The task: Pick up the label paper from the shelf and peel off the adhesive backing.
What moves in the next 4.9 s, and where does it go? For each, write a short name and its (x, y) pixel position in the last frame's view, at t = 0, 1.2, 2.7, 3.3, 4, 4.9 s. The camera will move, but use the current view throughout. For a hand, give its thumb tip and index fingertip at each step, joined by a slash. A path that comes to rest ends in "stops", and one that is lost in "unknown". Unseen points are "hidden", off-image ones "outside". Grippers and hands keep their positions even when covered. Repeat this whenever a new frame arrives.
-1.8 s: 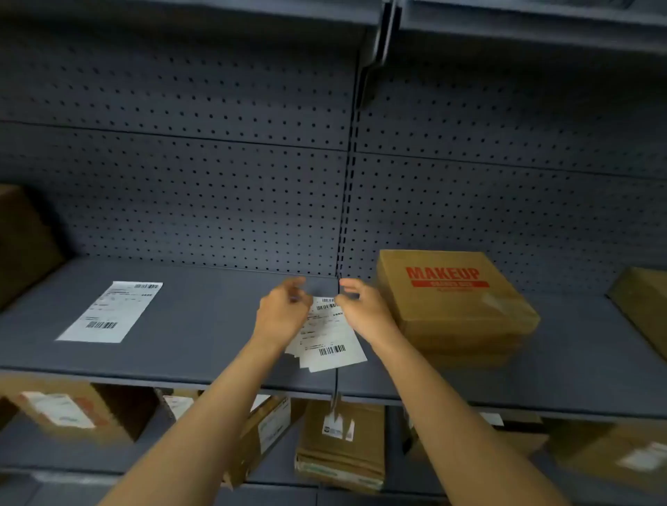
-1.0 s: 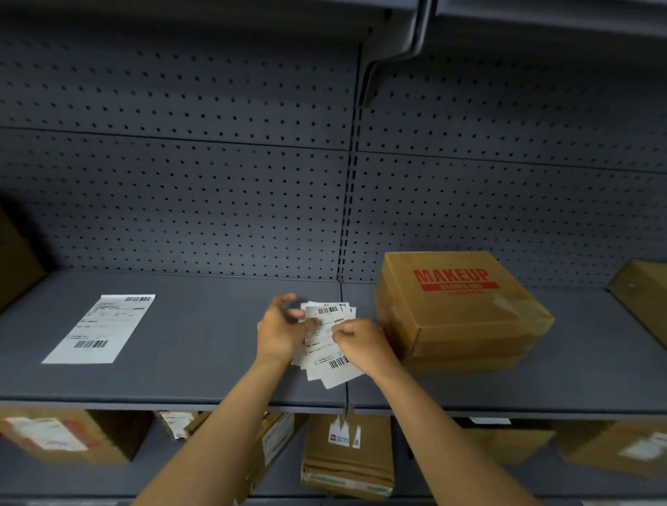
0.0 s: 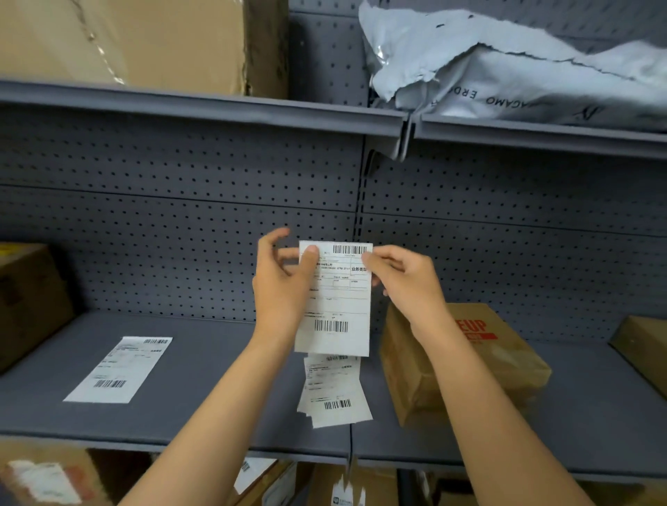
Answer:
white printed shipping label: (335, 298) (346, 262) (351, 287) (353, 253) (331, 238) (277, 244)
translucent white label backing sheet: hidden hidden hidden (374, 262) (384, 246) (387, 266)
left hand: (312, 247)/(294, 232) (344, 256)/(355, 251) (353, 246)/(362, 250) (324, 239)/(336, 243) (283, 232)/(294, 231) (212, 233)/(223, 235)
right hand: (367, 255)/(361, 255) (359, 256)/(349, 255) (365, 253)/(358, 258) (395, 258)/(385, 263) (425, 256)/(413, 260) (465, 256)/(449, 254)

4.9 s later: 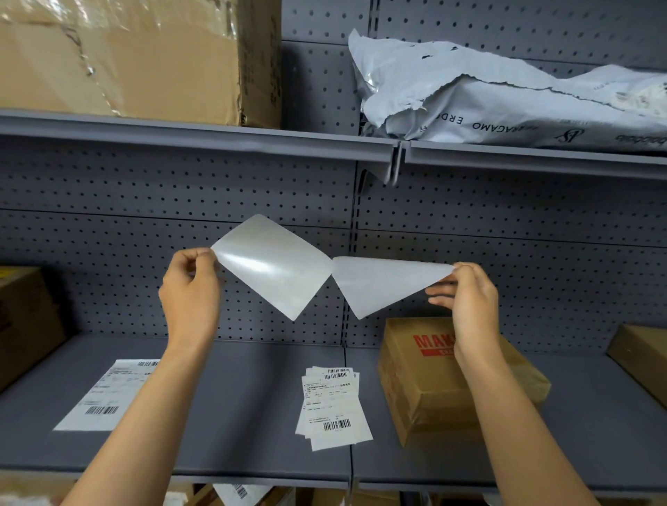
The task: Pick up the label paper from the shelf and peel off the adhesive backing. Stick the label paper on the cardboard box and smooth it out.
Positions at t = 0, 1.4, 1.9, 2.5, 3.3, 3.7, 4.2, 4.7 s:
white printed shipping label: (273, 265) (268, 368) (275, 337) (315, 298) (459, 301) (481, 307) (468, 323) (459, 340)
translucent white label backing sheet: (384, 283) (316, 370) (325, 357) stops
left hand: (207, 255)/(219, 257) (249, 319)/(260, 324) (258, 298)/(270, 303) (275, 274)/(285, 296) (424, 286)/(422, 295) (444, 296)/(448, 305) (438, 309)/(436, 321) (433, 328)/(430, 338)
right hand: (460, 271)/(444, 270) (345, 348)/(350, 360) (279, 336)/(286, 336) (347, 296)/(345, 301) (503, 294)/(496, 299) (514, 290)/(506, 294) (494, 309)/(491, 314) (482, 327)/(480, 332)

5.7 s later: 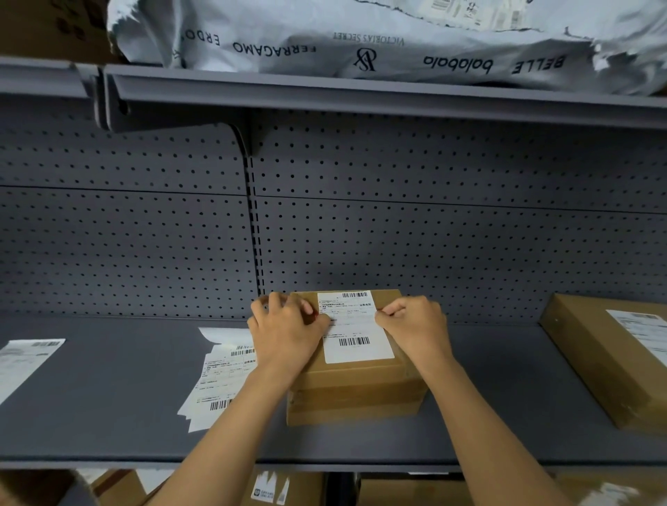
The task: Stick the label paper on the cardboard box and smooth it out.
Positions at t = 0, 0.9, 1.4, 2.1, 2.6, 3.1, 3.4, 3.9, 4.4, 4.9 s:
left hand: (331, 315)/(311, 312) (329, 312)/(327, 300) (339, 316)/(342, 308) (331, 324)/(334, 319) (334, 329)/(336, 325) (337, 325)/(341, 327) (335, 335)/(338, 336) (320, 334)/(325, 326) (337, 337)/(324, 304) (334, 339)/(315, 311)
right hand: (379, 314)/(379, 315) (356, 300)/(353, 301) (347, 312)/(339, 309) (357, 323)/(354, 305) (354, 329)/(349, 313) (352, 329)/(345, 311) (348, 336)/(342, 322) (385, 332)/(376, 321) (350, 335)/(353, 312) (372, 332)/(378, 314)

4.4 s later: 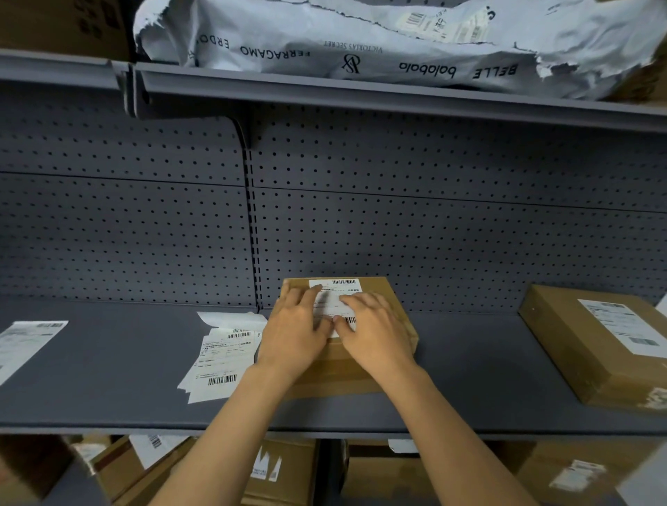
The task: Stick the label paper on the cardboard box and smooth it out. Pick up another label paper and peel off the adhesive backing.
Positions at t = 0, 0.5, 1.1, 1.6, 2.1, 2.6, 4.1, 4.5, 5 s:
translucent white label backing sheet: (231, 319) (231, 319) (231, 319) (231, 319) (231, 319) (231, 319) (155, 289) (40, 324) outside
left hand: (328, 316)/(316, 286) (324, 317)/(307, 293) (322, 321)/(301, 297) (303, 323)/(285, 294) (201, 307)/(192, 282) (168, 300)/(166, 276) (150, 296)/(145, 289) (31, 319)/(41, 323) outside
right hand: (340, 314)/(343, 294) (360, 311)/(366, 297) (358, 318)/(369, 299) (375, 312)/(384, 296) (304, 291)/(309, 275) (239, 284)/(244, 267) (166, 308)/(176, 307) (78, 347)/(95, 341) outside

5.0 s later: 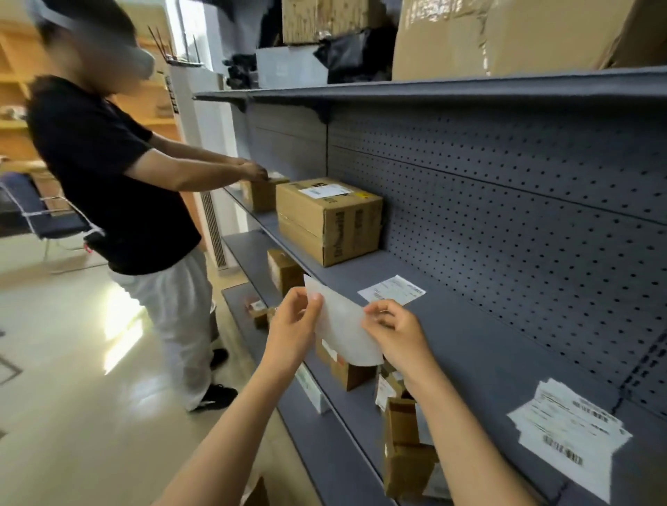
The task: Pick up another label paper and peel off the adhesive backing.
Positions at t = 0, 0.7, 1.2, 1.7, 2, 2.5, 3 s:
translucent white label backing sheet: (344, 326) (208, 290) (133, 290) (125, 359) (156, 408) (200, 478) (201, 490)
left hand: (318, 292)/(324, 302) (192, 286)/(178, 262) (107, 285)/(88, 263) (94, 355)/(94, 350) (130, 404)/(134, 396) (181, 480)/(180, 471) (187, 489)/(182, 475)
right hand: (364, 319)/(363, 314) (223, 276)/(213, 264) (143, 273)/(135, 263) (139, 343)/(131, 337) (166, 389)/(155, 384) (209, 460)/(203, 458) (210, 476)/(205, 469)

